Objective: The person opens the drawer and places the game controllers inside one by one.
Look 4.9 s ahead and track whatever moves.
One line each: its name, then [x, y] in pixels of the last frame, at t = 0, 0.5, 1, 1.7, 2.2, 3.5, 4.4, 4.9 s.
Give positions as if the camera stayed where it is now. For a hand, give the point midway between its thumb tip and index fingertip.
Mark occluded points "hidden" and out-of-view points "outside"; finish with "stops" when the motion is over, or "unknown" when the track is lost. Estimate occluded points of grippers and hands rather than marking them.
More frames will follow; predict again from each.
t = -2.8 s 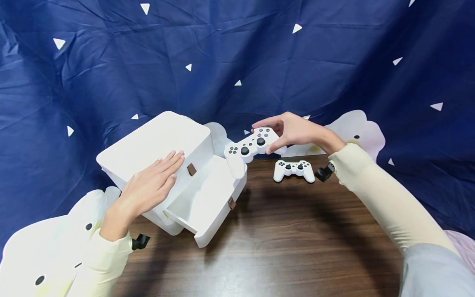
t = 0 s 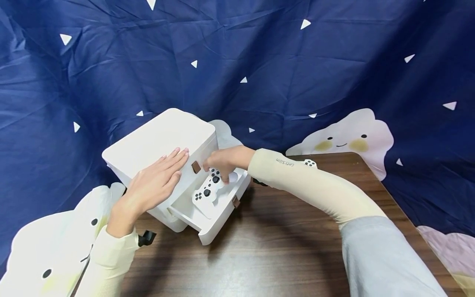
white drawer with brown tab: [215, 196] [215, 196] [215, 196] [215, 196] [215, 196] [216, 198] [211, 195] [206, 193]
right hand: [222, 178] [221, 174] [228, 173] [246, 176] [250, 188] [243, 208] [238, 205] [228, 197]

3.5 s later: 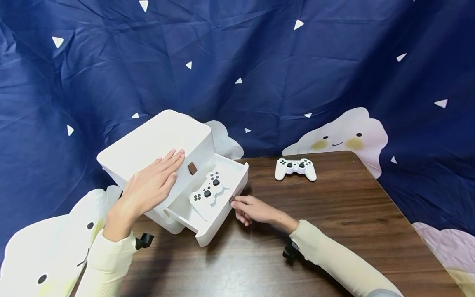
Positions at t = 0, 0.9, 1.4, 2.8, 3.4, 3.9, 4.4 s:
white drawer with brown tab: [212, 199] [207, 196] [202, 194] [195, 185] stops
right hand: [240, 209] [234, 205] [225, 197] [203, 188] [215, 190] [209, 199] [207, 201]

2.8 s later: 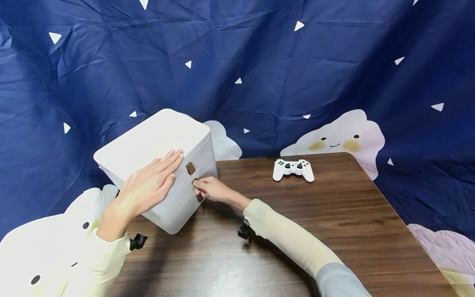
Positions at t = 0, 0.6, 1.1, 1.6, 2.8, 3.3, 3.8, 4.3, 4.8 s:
white drawer with brown tab: [197, 200] [197, 200] [197, 200] [198, 200] [200, 201] [202, 203] [207, 206] [211, 208] [214, 210]
right hand: [201, 188] [213, 190] [207, 199] [205, 201] [213, 203] [217, 206] [225, 210] [233, 213] [239, 217]

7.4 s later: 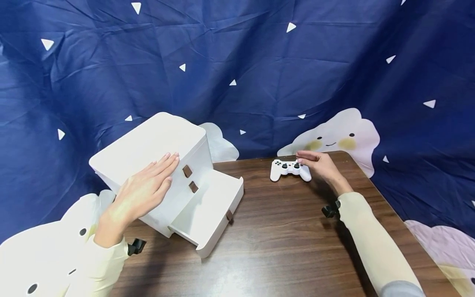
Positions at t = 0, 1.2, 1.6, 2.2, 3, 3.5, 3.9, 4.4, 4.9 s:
white game controller: [290, 168] [289, 171] [288, 171] [289, 174] [288, 173] [286, 169] [280, 166] [267, 164] [251, 165]
right hand: [303, 157] [302, 170] [302, 171] [301, 173] [301, 171] [299, 167] [294, 163] [279, 159] [264, 159]

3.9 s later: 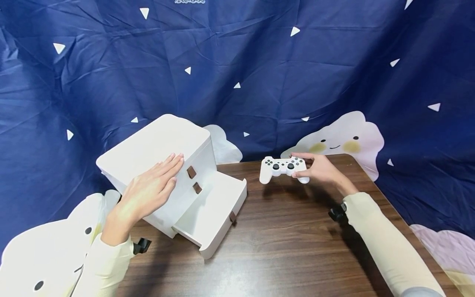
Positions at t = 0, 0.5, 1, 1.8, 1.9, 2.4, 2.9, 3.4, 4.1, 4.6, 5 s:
white game controller: [284, 167] [271, 166] [255, 166] [231, 177] [228, 179] [219, 188] [214, 198] stops
right hand: [297, 165] [283, 161] [267, 161] [242, 169] [239, 171] [230, 178] [224, 187] [219, 194] [221, 192] stops

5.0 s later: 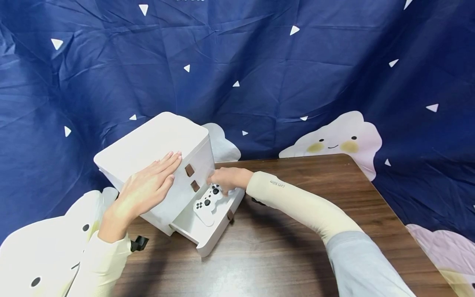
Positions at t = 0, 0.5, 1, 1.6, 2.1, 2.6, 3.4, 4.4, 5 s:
right hand: [223, 190] [224, 188] [229, 181] [242, 186] [251, 199] [245, 211] [239, 220] [235, 218] [228, 215]

